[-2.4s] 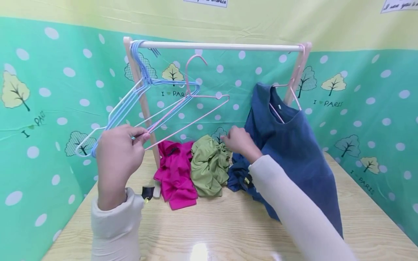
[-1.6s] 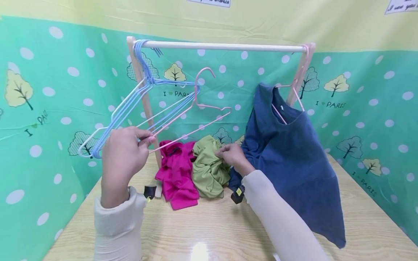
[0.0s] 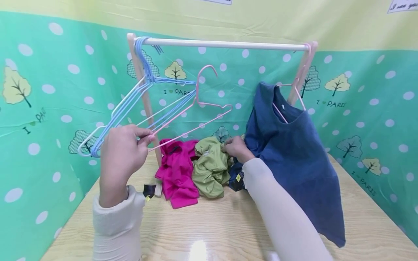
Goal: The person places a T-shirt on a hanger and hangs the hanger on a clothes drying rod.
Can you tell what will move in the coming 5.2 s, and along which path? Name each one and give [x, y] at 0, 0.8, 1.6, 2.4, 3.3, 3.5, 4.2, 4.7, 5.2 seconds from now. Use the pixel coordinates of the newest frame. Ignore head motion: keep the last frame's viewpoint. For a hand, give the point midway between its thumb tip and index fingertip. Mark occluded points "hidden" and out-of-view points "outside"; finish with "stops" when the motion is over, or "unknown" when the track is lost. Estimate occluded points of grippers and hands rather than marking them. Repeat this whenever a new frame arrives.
pink hanger: [197, 107] [199, 111] [197, 108] [198, 110] [207, 116] [207, 115] [200, 114] [199, 114] [208, 116]
left hand: [150, 137] [151, 138] [149, 137] [144, 140] [156, 143] [158, 141] [152, 140] [149, 139] [156, 138]
right hand: [221, 148] [221, 150] [227, 132] [239, 119] [238, 111] [236, 111] [234, 114] [235, 117] [232, 120]

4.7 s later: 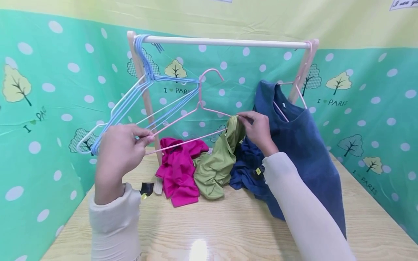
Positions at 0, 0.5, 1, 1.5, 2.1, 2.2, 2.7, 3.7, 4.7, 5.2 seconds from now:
pink hanger: [200, 113] [208, 115] [209, 112] [209, 112] [213, 113] [214, 113] [214, 112] [220, 115] [224, 120] [228, 121]
left hand: [149, 138] [156, 137] [157, 135] [157, 136] [163, 138] [163, 138] [163, 138] [174, 131] [220, 174] [204, 186]
right hand: [236, 116] [232, 118] [231, 115] [232, 114] [223, 113] [221, 113] [215, 112] [218, 117] [224, 122] [229, 124]

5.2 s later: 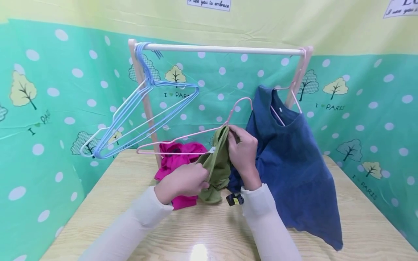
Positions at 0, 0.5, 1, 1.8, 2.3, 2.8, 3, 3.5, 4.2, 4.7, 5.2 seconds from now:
pink hanger: [225, 124] [234, 122] [240, 120] [244, 120] [240, 122] [235, 122] [240, 120] [252, 116] [242, 118] [232, 122] [235, 120]
olive green T-shirt: [216, 164] [211, 163] [207, 160] [202, 156] [198, 158] [197, 159] [198, 156] [199, 145] [194, 154] [200, 159] [201, 160]
left hand: [202, 188] [184, 174] [176, 160] [163, 137] [156, 132] [163, 131] [162, 124] [155, 126] [158, 135] [175, 137] [174, 139]
right hand: [226, 127] [232, 126] [238, 125] [241, 125] [237, 128] [234, 128] [238, 126] [249, 123] [239, 125] [232, 125] [236, 125]

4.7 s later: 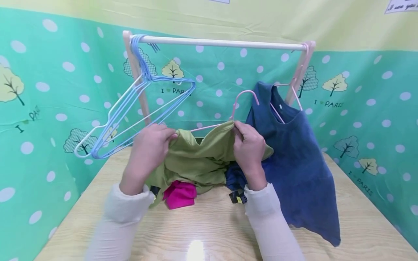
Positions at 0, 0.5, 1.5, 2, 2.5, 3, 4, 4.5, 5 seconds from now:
pink hanger: [232, 120] [236, 118] [214, 123] [212, 122] [203, 120] [198, 117] stops
left hand: [173, 135] [172, 137] [187, 136] [185, 134] [178, 131] [173, 128] [171, 127] [168, 127] [171, 129]
right hand: [232, 123] [236, 123] [216, 129] [214, 128] [224, 128] [230, 129] [235, 130] [244, 128] [244, 126]

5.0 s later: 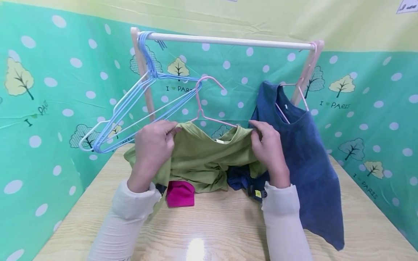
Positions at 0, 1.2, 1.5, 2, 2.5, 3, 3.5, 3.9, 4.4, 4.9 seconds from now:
pink hanger: [201, 115] [221, 125] [228, 121] [231, 120] [233, 120] [234, 119] [240, 118] [230, 122] [224, 124] [216, 127]
olive green T-shirt: [202, 157] [204, 161] [204, 160] [205, 159] [203, 159] [193, 154] [190, 155] [194, 166] [198, 169] [200, 169]
left hand: [176, 127] [186, 143] [178, 140] [178, 153] [163, 137] [138, 126] [135, 131] [151, 145] [173, 144] [183, 139]
right hand: [249, 125] [225, 130] [231, 128] [234, 127] [235, 126] [236, 126] [239, 125] [232, 127] [228, 129] [220, 131]

